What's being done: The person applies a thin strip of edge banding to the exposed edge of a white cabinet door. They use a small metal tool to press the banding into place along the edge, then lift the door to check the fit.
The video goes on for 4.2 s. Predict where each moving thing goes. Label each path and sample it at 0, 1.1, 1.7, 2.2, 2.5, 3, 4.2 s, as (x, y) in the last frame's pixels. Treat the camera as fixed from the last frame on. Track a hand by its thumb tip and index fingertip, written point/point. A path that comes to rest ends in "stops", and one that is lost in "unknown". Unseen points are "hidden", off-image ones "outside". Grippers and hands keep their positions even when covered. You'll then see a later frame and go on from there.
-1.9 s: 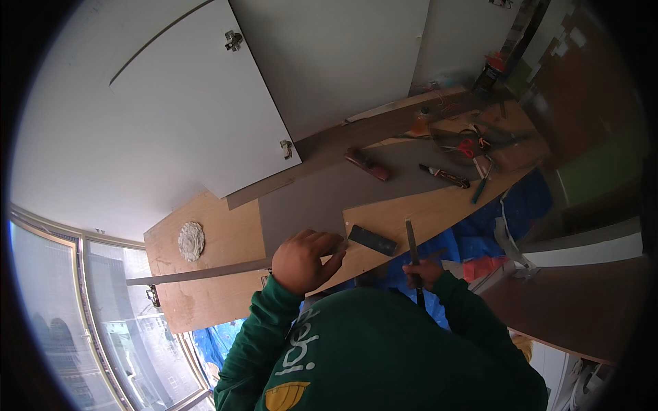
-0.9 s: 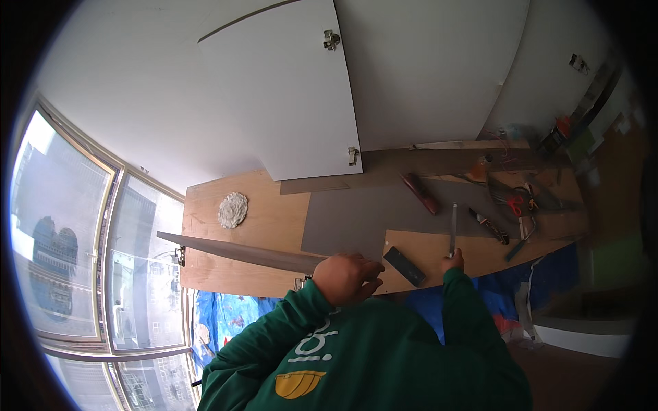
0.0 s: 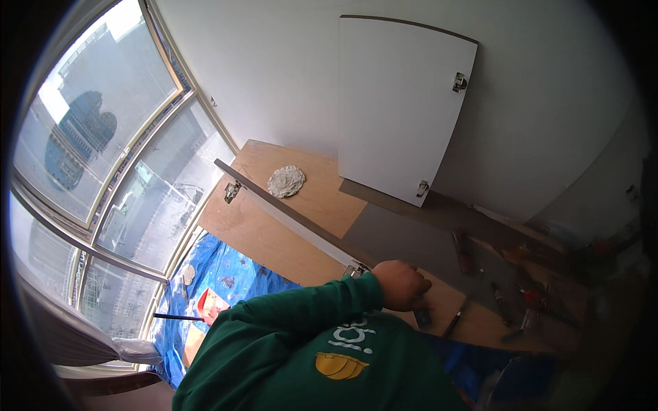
white cabinet door with brown edge banding: (293, 226) (305, 233) (281, 214) (320, 241) (324, 242) (319, 239) (325, 238)
left hand: (428, 304)/(415, 291) (340, 348)/(367, 347) outside (330, 266)/(334, 259) (327, 240)/(320, 229) (326, 243)/(318, 233) (322, 244)/(321, 231)
right hand: (425, 339)/(431, 334) (386, 283)/(392, 267) (388, 288)/(391, 275) (389, 290)/(402, 273) (396, 296)/(411, 286) (409, 300)/(418, 293) (420, 297)/(432, 288)

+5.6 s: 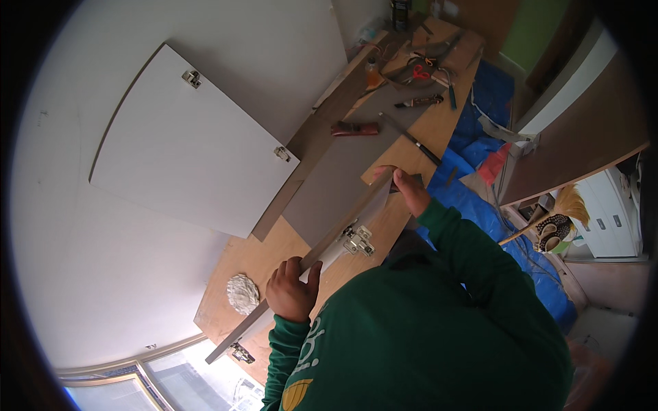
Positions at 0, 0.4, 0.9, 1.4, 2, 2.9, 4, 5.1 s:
white cabinet door with brown edge banding: (317, 262) (314, 256) (248, 246) (271, 258) (277, 250) (264, 236) (253, 245) (274, 254)
left hand: (318, 264)/(300, 266) (281, 273)/(262, 278) (175, 335)/(171, 324) (212, 313)/(217, 299) (210, 292)/(225, 278) (196, 318)/(161, 347) (398, 103)/(344, 45) (111, 320)/(102, 305)
right hand: (393, 169)/(375, 172) (370, 179)/(364, 171) (394, 110)/(374, 102) (383, 122)/(366, 96) (364, 169)/(349, 119) (325, 161)/(301, 129) (330, 140)/(288, 124) (342, 170)/(310, 139)

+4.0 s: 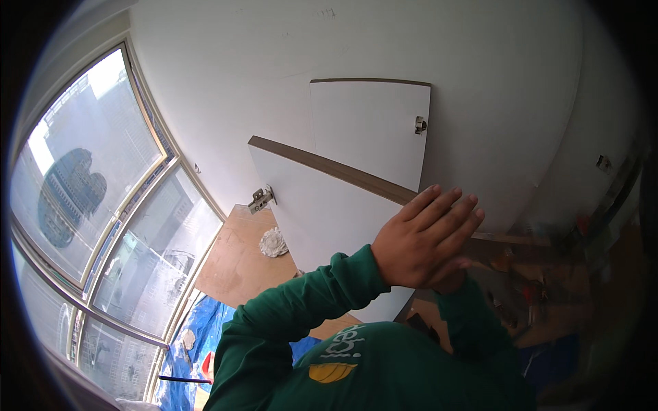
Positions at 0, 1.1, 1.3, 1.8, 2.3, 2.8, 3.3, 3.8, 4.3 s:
white cabinet door with brown edge banding: (334, 228) (335, 244) (335, 245) (339, 245) (316, 228) (322, 223) (332, 217) (343, 223) (360, 247)
left hand: (464, 266)/(477, 212) (233, 136)/(238, 126) (234, 146)/(229, 134) (308, 181)/(268, 155) (396, 232)/(397, 196) (435, 251)/(419, 217) (437, 251)/(435, 231) (442, 223)/(425, 231) (401, 144)/(383, 148)
right hand: (424, 246)/(421, 214) (408, 261)/(418, 232) (406, 265)/(417, 236) (409, 268)/(419, 242) (401, 263)/(405, 235) (397, 263)/(399, 232) (396, 260)/(399, 229) (395, 259)/(398, 237) (390, 257)/(398, 233)

